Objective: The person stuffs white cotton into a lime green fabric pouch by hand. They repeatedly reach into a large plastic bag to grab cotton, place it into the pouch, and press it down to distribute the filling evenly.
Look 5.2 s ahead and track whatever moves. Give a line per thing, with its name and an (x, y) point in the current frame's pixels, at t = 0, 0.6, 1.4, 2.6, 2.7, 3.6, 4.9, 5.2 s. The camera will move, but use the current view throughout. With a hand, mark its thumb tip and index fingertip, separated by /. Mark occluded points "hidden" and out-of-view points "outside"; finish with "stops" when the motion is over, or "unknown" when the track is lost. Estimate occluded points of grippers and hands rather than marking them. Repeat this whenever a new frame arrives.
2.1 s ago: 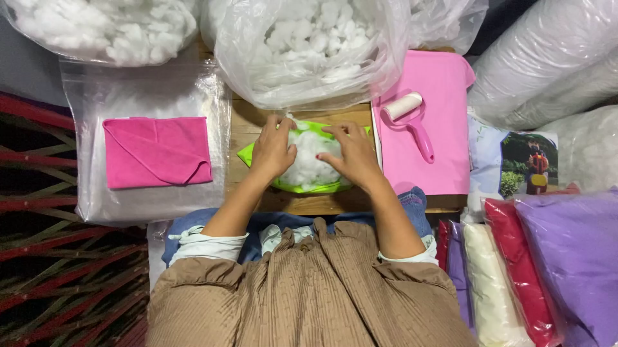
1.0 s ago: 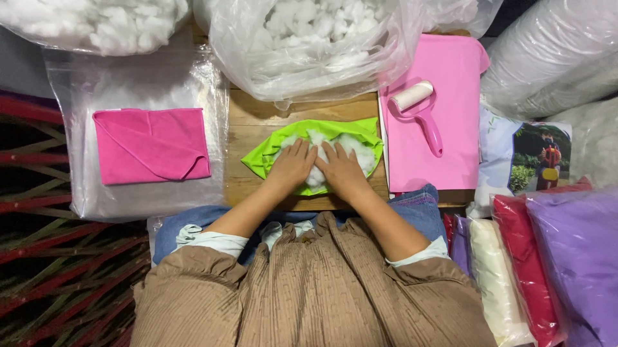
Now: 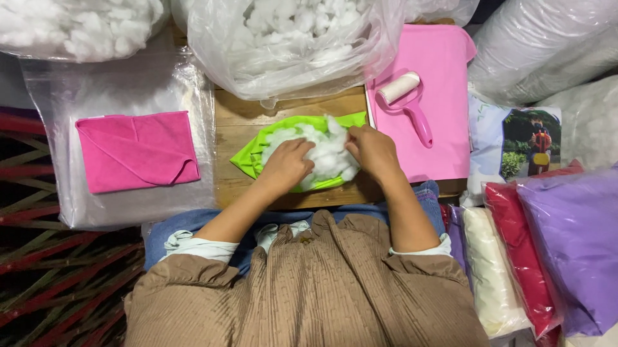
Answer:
white cotton stuffing: (317, 152) (314, 158) (312, 156) (311, 152) (311, 153) (311, 164) (313, 155) (318, 156)
left hand: (309, 168)/(308, 163) (305, 190)/(307, 141) (305, 189)/(309, 134) (312, 179)/(309, 146) (314, 181)/(311, 145) (302, 161)/(301, 144) (310, 171)/(308, 136) (313, 183)/(310, 133)
right hand: (347, 146)/(349, 143) (325, 169)/(317, 134) (320, 180)/(310, 132) (312, 165)/(314, 163) (313, 167)/(316, 163) (313, 176)/(302, 142) (340, 151)/(334, 136) (335, 173)/(330, 135)

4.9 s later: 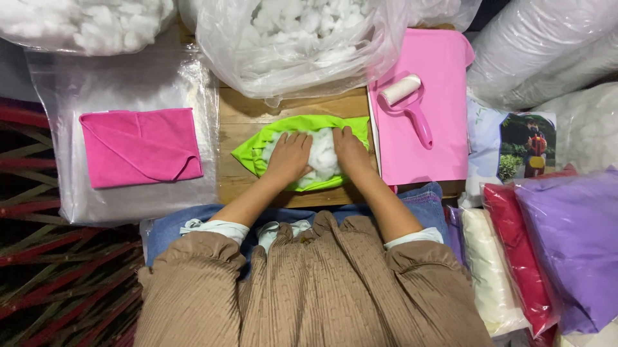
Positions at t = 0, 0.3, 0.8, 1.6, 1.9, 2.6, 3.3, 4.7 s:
handful of white cotton: hidden hidden hidden (320, 7) (320, 145) hidden hidden hidden
left hand: (312, 169)/(311, 135) (316, 181)/(315, 132) (304, 100)/(295, 72) (313, 28)/(313, 26) (308, 146)/(308, 139) (299, 160)/(297, 160) (295, 153)/(295, 138) (307, 146)/(310, 136)
right hand: (343, 151)/(336, 135) (338, 171)/(334, 134) (330, 113)/(323, 82) (330, 21)/(327, 20) (333, 143)/(330, 137) (318, 164)/(309, 156) (328, 176)/(321, 138) (317, 159)/(318, 154)

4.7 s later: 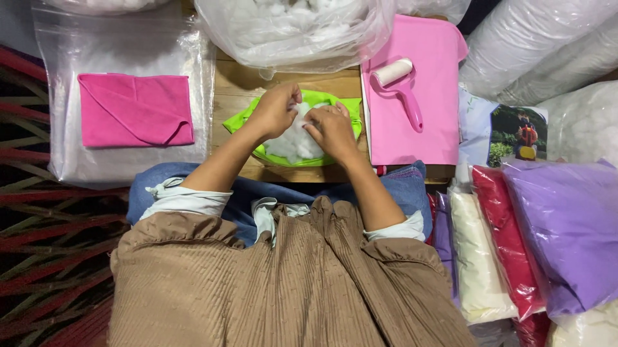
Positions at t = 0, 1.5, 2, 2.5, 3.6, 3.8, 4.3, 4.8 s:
left hand: (296, 111)/(299, 101) (298, 152)/(294, 109) (301, 138)/(300, 115) (294, 148)/(298, 119) (284, 150)/(294, 110) (281, 153)/(292, 112) (271, 154)/(287, 105) (278, 138)/(288, 110)
right hand: (305, 127)/(306, 121) (308, 147)/(298, 109) (310, 137)/(308, 128) (321, 136)/(313, 120) (322, 143)/(310, 115) (319, 144)/(307, 107) (296, 141)/(297, 107) (299, 140)/(293, 120)

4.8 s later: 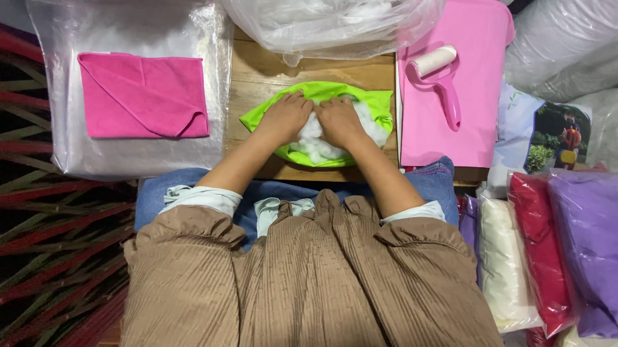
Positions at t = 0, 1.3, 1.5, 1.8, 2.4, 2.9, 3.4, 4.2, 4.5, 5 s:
lime green fabric pouch: (319, 124) (323, 123) (322, 124) (326, 125) (338, 119) (341, 101) (342, 96) (346, 83) stops
white cotton stuffing: (321, 132) (339, 125) (334, 125) (330, 127) (341, 122) (346, 102) (347, 97) (350, 85) (349, 85) (343, 89)
left hand: (298, 134)/(310, 104) (340, 157)/(344, 108) (341, 146)/(337, 115) (274, 87)/(266, 82) (288, 108)/(284, 112) (285, 96)/(275, 81) (274, 95)/(269, 82) (288, 82)/(280, 62) (275, 82)/(271, 77) (284, 69)/(279, 48)
right hand: (321, 138)/(315, 115) (362, 142)/(359, 100) (358, 139)/(349, 127) (401, 117)/(399, 108) (391, 104)/(392, 103) (391, 101)/(403, 74) (401, 96)/(416, 89) (405, 86)/(422, 69) (412, 96)/(417, 68) (411, 97)/(413, 64)

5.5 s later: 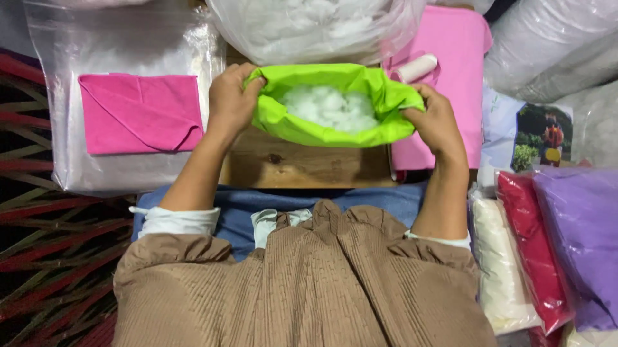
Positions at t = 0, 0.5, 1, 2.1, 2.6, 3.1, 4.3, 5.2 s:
lime green fabric pouch: (334, 105) (333, 105) (329, 121) (328, 118) (328, 113) (325, 113) (322, 119) (319, 124)
white cotton stuffing: (329, 107) (322, 102) (325, 118) (319, 117) (323, 112) (323, 115) (320, 115) (316, 121)
left hand: (261, 79)/(265, 73) (253, 76)/(259, 76) (289, 112)/(271, 86) (267, 132)/(272, 105) (272, 120)/(284, 79) (276, 99)/(267, 66) (261, 103)/(257, 96) (260, 133)/(274, 76)
right hand: (406, 115)/(400, 93) (410, 109)/(413, 88) (369, 125)/(381, 81) (385, 115)/(382, 93) (389, 101)/(380, 101) (375, 109)/(378, 93) (392, 104)/(391, 107) (375, 89)/(373, 86)

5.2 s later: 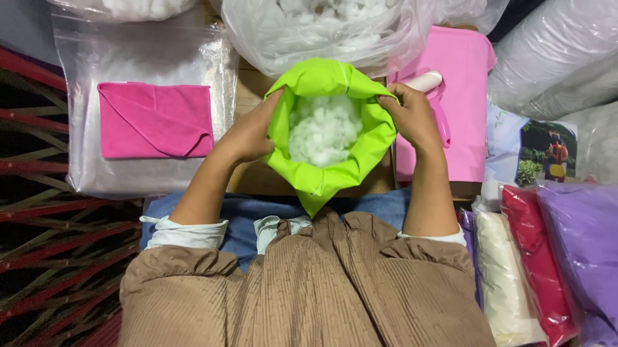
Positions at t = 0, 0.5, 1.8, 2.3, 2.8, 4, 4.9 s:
left hand: (270, 141)/(285, 87) (288, 118)/(301, 111) (315, 141)/(311, 135) (312, 123)/(311, 117) (310, 117)/(314, 94) (314, 154)/(325, 116) (327, 114)/(326, 94)
right hand: (382, 101)/(380, 98) (359, 112)/(361, 101) (340, 140)/(337, 136) (334, 130)/(333, 125) (343, 110)/(340, 87) (332, 153)/(329, 114) (332, 115)/(337, 86)

